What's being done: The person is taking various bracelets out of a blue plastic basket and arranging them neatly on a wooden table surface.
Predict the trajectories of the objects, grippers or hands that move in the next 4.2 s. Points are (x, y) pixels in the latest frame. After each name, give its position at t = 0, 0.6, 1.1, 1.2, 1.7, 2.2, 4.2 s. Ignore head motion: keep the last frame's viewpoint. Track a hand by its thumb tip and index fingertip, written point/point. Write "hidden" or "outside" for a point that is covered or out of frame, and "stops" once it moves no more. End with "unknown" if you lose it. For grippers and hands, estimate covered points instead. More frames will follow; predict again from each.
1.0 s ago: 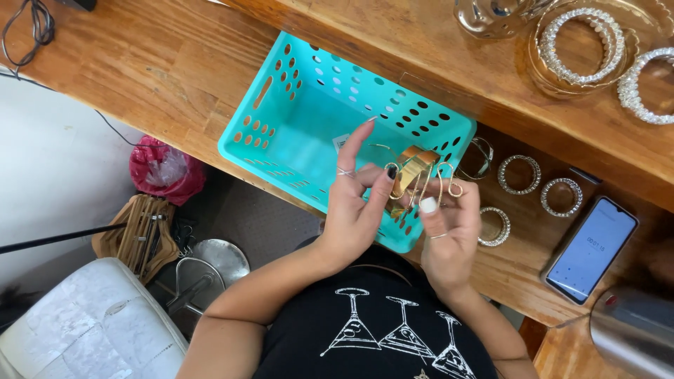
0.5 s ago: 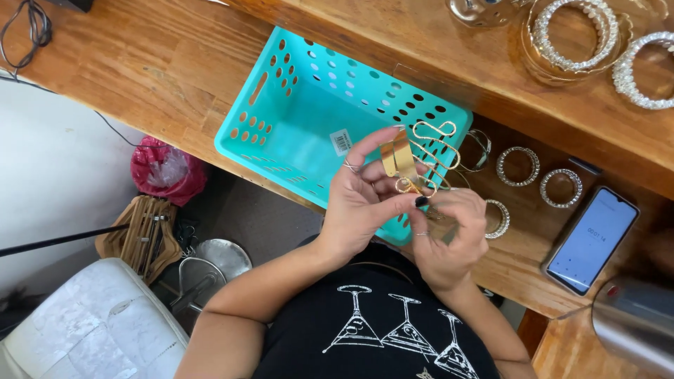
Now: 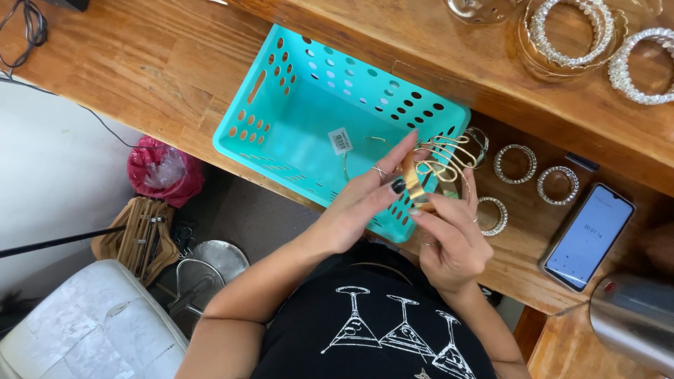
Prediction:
wide gold cuff bracelet: (415, 179) (431, 189) (502, 213) (510, 212) (569, 234) (526, 240) (506, 247)
gold wire squiggle cuff bracelet: (444, 160) (413, 217) (401, 197) (400, 196) (422, 217) (461, 237) hidden
left hand: (410, 184)/(422, 127) (403, 201)/(397, 169) (391, 201)/(395, 155) (391, 193)/(387, 150) (415, 226)/(430, 216) (436, 238)/(460, 240) (364, 230)/(350, 202)
right hand: (415, 208)/(413, 209) (477, 204)/(485, 183) (497, 185)/(489, 165) (489, 181)/(476, 167) (559, 248)/(562, 241) (506, 240)/(520, 221) (595, 209)/(608, 212)

